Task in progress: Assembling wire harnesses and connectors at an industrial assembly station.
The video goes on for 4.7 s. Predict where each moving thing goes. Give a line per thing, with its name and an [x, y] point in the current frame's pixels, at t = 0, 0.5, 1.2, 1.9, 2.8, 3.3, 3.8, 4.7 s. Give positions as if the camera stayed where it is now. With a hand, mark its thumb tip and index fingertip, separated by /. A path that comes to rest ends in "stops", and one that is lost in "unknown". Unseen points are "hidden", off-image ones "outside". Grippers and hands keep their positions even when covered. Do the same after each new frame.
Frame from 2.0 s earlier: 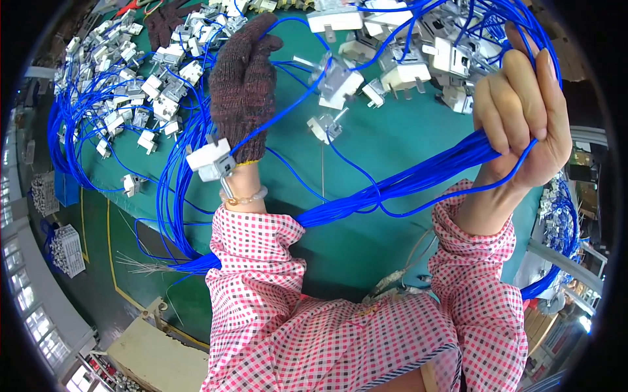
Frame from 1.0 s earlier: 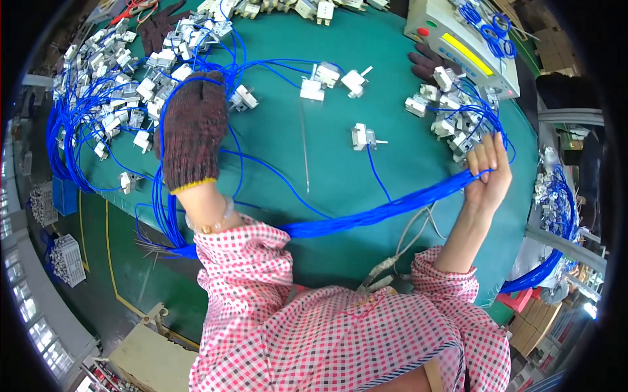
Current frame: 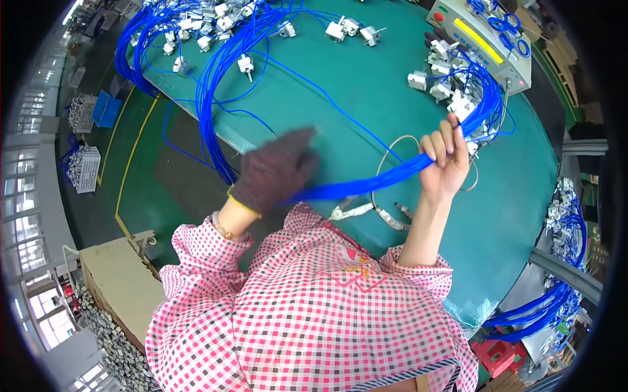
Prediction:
bundle of blue wires with white connectors: [446, 142] [475, 174] [465, 159] [455, 146] [468, 145] [471, 143] [463, 143] [447, 134]
white connector with blue wire: hidden hidden hidden hidden [450, 153] [473, 176] [434, 143] hidden
left hand: [312, 155]/[312, 126] [235, 79]/[237, 60] [403, 183]/[422, 172] [408, 171]/[420, 160] [408, 157]/[417, 153] [405, 151]/[407, 162] [418, 158]/[426, 133] [415, 151]/[418, 134]
right hand: [464, 131]/[451, 113] [482, 167]/[472, 144] [446, 165]/[446, 146] [452, 160]/[459, 156] [462, 205]/[459, 198] [476, 216]/[472, 211] [433, 178]/[427, 175] [421, 188]/[416, 175]

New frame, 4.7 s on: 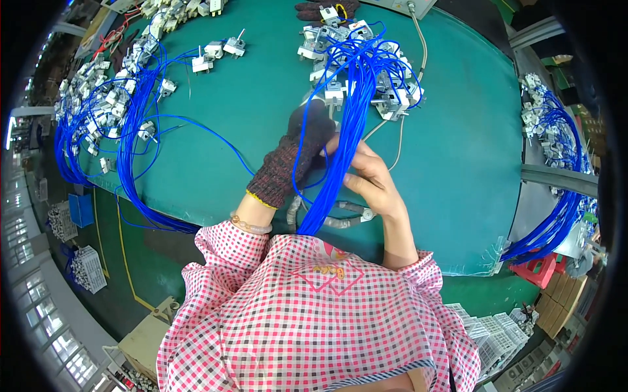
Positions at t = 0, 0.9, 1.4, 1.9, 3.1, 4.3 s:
bundle of blue wires with white connectors: [358, 103] [357, 108] [356, 111] [359, 111] [356, 111] [417, 114]
white connector with blue wire: hidden [392, 128] [364, 133] [389, 144] [390, 200] [346, 193]
left hand: [329, 140]/[328, 118] [353, 141]/[347, 105] [344, 137]/[350, 122] [354, 133]/[362, 125] [333, 155]/[342, 147] [249, 160]/[243, 135]
right hand: [343, 182]/[335, 169] [409, 126]/[401, 126] [374, 139]/[375, 129] [417, 154]/[428, 158] [395, 142]/[364, 149] [441, 180]/[413, 140]

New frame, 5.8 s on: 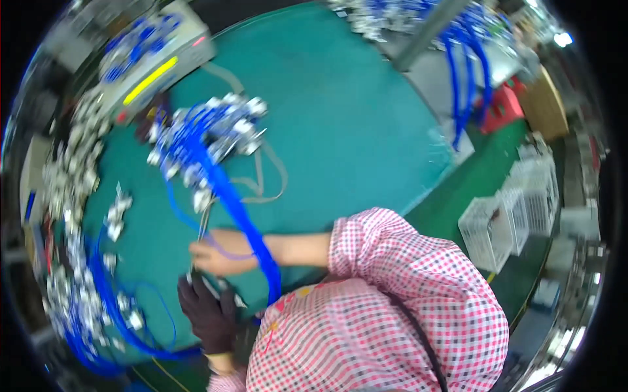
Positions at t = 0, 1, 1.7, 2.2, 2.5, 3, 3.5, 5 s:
bundle of blue wires with white connectors: [208, 167] [208, 167] [208, 167] [208, 167] [208, 167] [208, 167] [208, 167] [250, 177]
taped test probes with grey leads: [211, 279] [212, 273] [216, 264] [485, 166] [471, 146] [310, 273] [301, 253] [317, 143]
left hand: [213, 292]/[183, 279] [189, 275]/[184, 262] [206, 270]/[204, 264] [205, 237]/[210, 216] [247, 262]/[196, 236] [271, 283]/[234, 217] [245, 257]/[236, 232] [252, 205]/[265, 191]
right hand: [214, 268]/[209, 261] [208, 275]/[212, 267] [204, 271]/[207, 271] [478, 152]/[470, 148] [499, 136]/[481, 116] [312, 298]/[317, 266] [278, 299]/[266, 270] [326, 151]/[317, 145]

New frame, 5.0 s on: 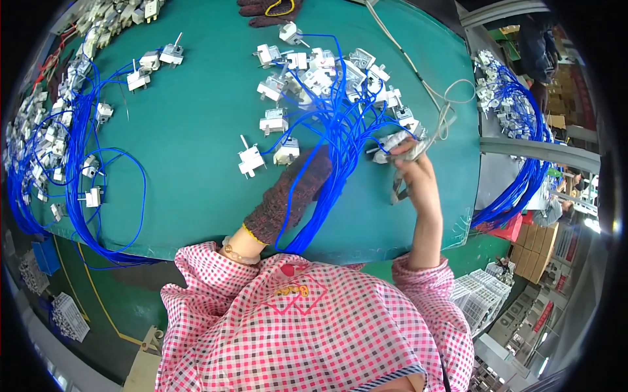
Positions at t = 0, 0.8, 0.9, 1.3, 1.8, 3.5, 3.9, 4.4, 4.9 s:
bundle of blue wires with white connectors: [341, 137] [343, 143] [342, 143] [343, 138] [378, 123] stops
taped test probes with grey leads: [402, 152] [398, 168] [385, 178] [496, 236] [383, 261] [366, 175] [422, 206] [389, 193] [369, 184]
left hand: [323, 163]/[331, 155] [352, 166]/[366, 147] [354, 165]/[370, 144] [328, 145]/[343, 140] [328, 229]/[341, 191] [346, 68]/[369, 46] [305, 38]/[303, 27] [382, 43]/[373, 30] outside
right hand: [402, 163]/[397, 152] [385, 175]/[397, 166] [378, 188]/[387, 180] [516, 239]/[511, 222] [348, 295]/[364, 256] [356, 183]/[354, 172] [420, 203]/[423, 191] [371, 197]/[376, 192] [354, 189]/[362, 177]

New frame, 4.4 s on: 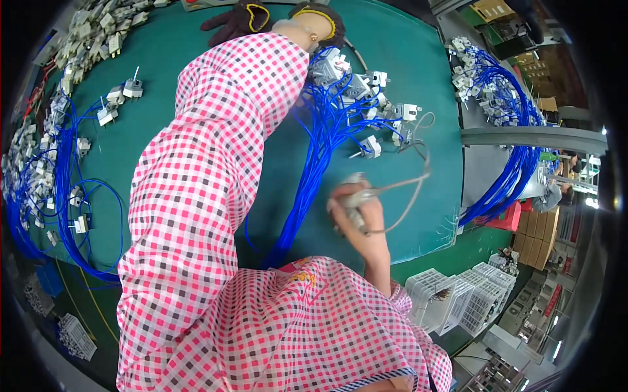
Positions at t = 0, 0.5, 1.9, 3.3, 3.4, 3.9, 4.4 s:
taped test probes with grey leads: [351, 201] [329, 193] [584, 142] outside [192, 34] [209, 72] [212, 72]
white connector with blue wire: hidden hidden [180, 79] [189, 93] [202, 94] stops
left hand: [334, 41]/[326, 29] outside [194, 88]/[173, 68] [198, 104]/[189, 71] [204, 109]/[197, 76] [198, 106]/[194, 75] [199, 109]/[192, 78]
right hand: [332, 207]/[336, 202] [313, 200]/[320, 187] unknown

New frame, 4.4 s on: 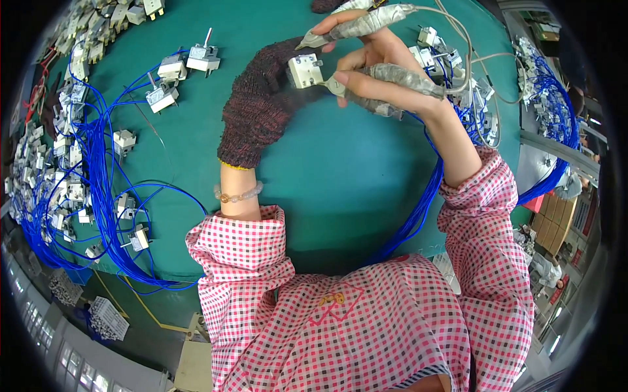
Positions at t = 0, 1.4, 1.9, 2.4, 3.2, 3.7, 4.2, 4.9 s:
taped test probes with grey leads: [368, 59] [369, 57] [364, 58] [364, 61] [360, 64] [367, 53] [448, 49] [426, 42]
white connector with blue wire: [305, 71] [304, 75] [298, 74] [296, 73] [295, 77] [294, 73] [315, 202] [315, 202]
white connector with blue wire: [375, 75] [375, 75] [375, 75] [375, 75] [375, 75] [375, 75] [375, 75] [362, 89]
left hand: [315, 90]/[299, 48] [310, 94]/[302, 55] [312, 90]/[301, 47] [314, 90]/[299, 44] [294, 99]/[296, 51] [300, 94]/[296, 52] [358, 77]/[346, 53] [380, 104]/[369, 62]
right hand: [342, 75]/[319, 30] [338, 82]/[317, 48] [335, 77]/[315, 52] [331, 81]/[310, 50] [324, 85]/[308, 54] [336, 69]/[322, 39] [432, 11]/outside [404, 10]/outside

